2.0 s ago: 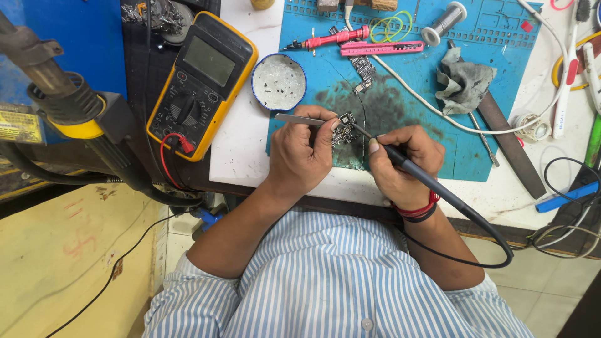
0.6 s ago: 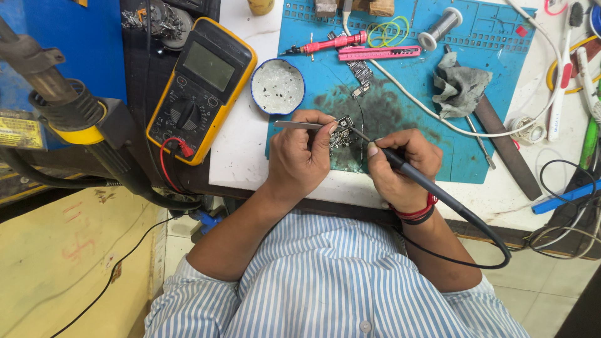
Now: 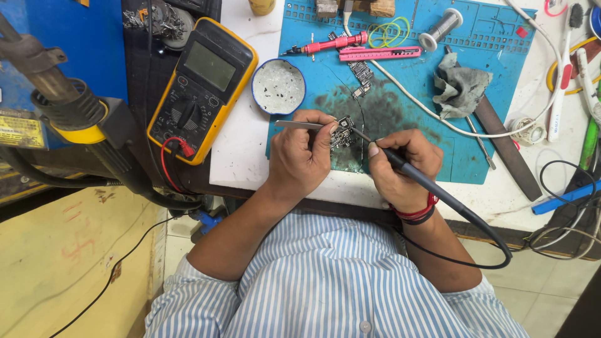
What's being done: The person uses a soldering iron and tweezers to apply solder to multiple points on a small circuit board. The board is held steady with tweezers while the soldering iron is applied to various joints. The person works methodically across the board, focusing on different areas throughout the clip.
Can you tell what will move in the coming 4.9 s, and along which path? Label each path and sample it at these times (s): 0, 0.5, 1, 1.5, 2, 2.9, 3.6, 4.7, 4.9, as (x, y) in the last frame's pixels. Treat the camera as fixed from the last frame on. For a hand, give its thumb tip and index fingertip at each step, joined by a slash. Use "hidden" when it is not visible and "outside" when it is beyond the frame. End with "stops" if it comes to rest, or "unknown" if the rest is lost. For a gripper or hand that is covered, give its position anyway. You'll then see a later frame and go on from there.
metal tweezers: (306, 125) (306, 125) (306, 125) (306, 124) (294, 121) (242, 104) (238, 103) (313, 129) (312, 129)
left hand: (333, 124)/(328, 122) (334, 124)/(327, 121) (333, 124)/(327, 122) (334, 124)/(328, 122) (325, 123)/(320, 111) (266, 94)/(262, 88) (264, 93)/(260, 88) (337, 126)/(334, 122) (338, 127)/(335, 123)
right hand: (375, 143)/(384, 145) (375, 144)/(385, 145) (375, 144)/(385, 145) (377, 145)/(387, 144) (376, 131)/(386, 124) (372, 133)/(383, 127) (370, 135)/(380, 127) (378, 143)/(389, 144) (375, 144)/(387, 145)

